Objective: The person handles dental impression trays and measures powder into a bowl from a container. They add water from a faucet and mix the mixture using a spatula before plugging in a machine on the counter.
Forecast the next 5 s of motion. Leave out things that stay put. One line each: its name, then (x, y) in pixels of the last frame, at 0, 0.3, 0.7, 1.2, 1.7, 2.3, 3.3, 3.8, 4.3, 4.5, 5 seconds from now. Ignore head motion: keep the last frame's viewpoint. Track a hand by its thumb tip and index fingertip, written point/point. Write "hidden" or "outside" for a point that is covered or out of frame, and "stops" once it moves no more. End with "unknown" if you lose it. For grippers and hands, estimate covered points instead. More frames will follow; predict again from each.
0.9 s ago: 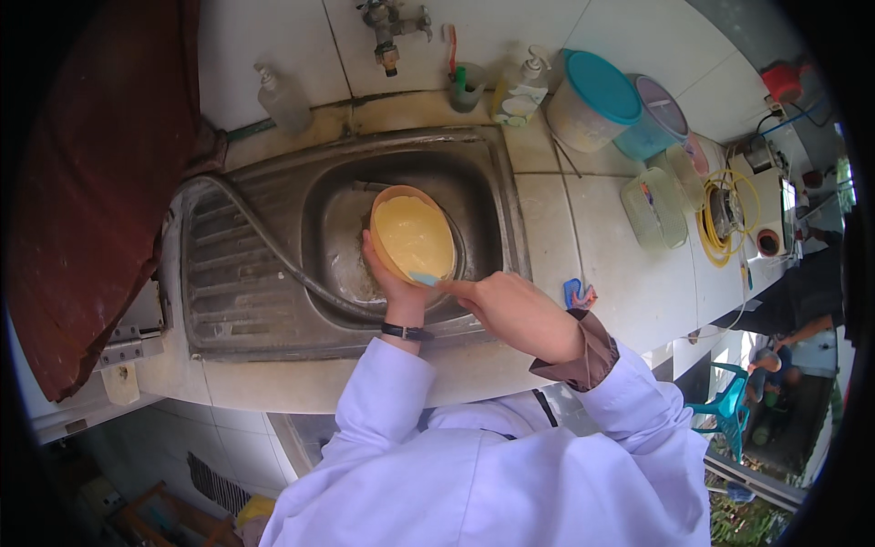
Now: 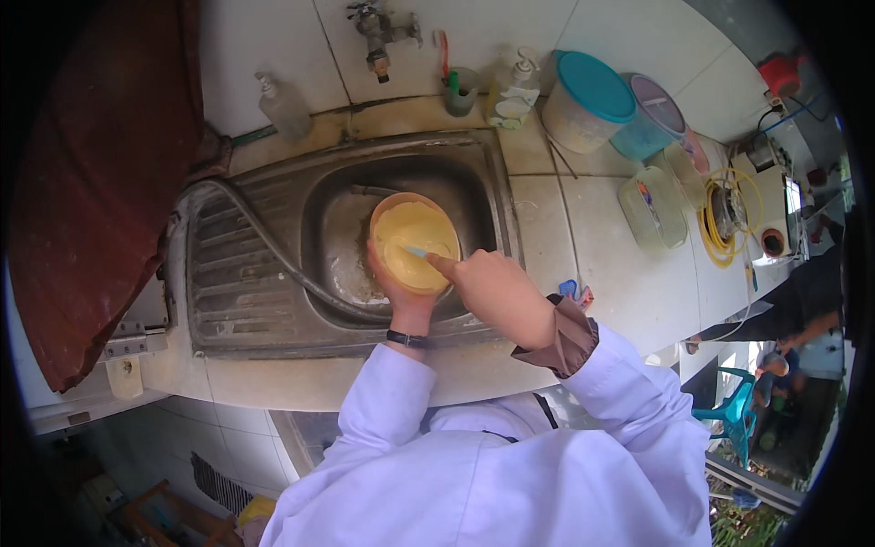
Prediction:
orange mixing bowl: (413, 243) (422, 242) (438, 250) (435, 248) (428, 248) (397, 254) (410, 248) (428, 237) (451, 242) (438, 243) (437, 243)
light blue spatula: (425, 256) (436, 256) (477, 257) (480, 281) (471, 256) (423, 262) (433, 240) (465, 267) (459, 255) (471, 266) (464, 281)
left hand: (367, 242)/(395, 217) (384, 251)/(408, 228) (391, 249)/(419, 224) (385, 250)/(413, 224) (376, 244)/(406, 220) (346, 251)/(378, 227) (361, 245)/(399, 223) (375, 235)/(410, 214) (395, 238)/(427, 219) stops
right hand: (466, 282)/(438, 258) (475, 280)/(460, 263) (503, 289)/(476, 252) (503, 311)/(473, 276) (493, 288)/(481, 266) (452, 294)/(424, 270) (466, 274)/(455, 249) (487, 297)/(469, 254) (486, 294)/(467, 258) (498, 295)/(480, 259) (492, 306)/(472, 269)

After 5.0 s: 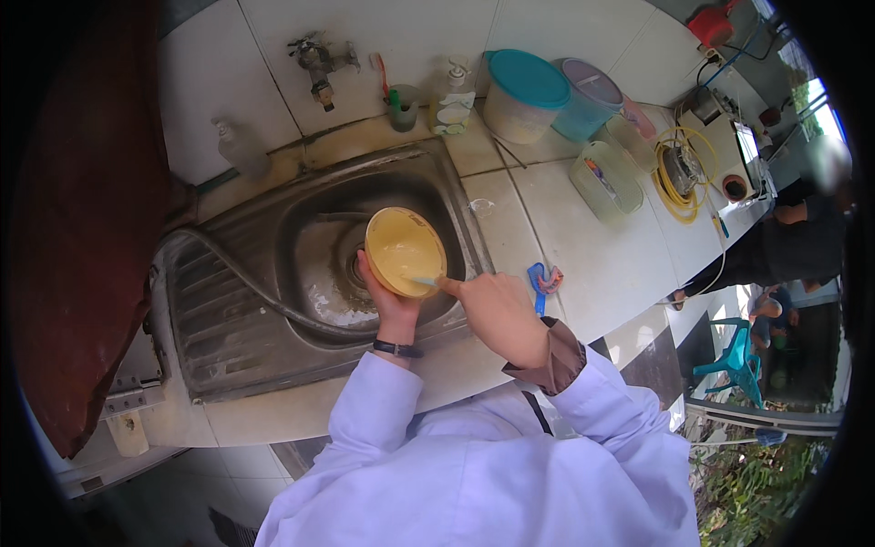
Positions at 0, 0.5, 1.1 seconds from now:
orange mixing bowl: (405, 253) (458, 236) (508, 219)
light blue spatula: (435, 282) (475, 247) (537, 255)
left hand: (359, 254)/(389, 231) (409, 231)/(437, 215) (483, 210)/(496, 203)
right hand: (466, 300)/(440, 269) (503, 267)/(496, 258) (558, 205)/(544, 205)

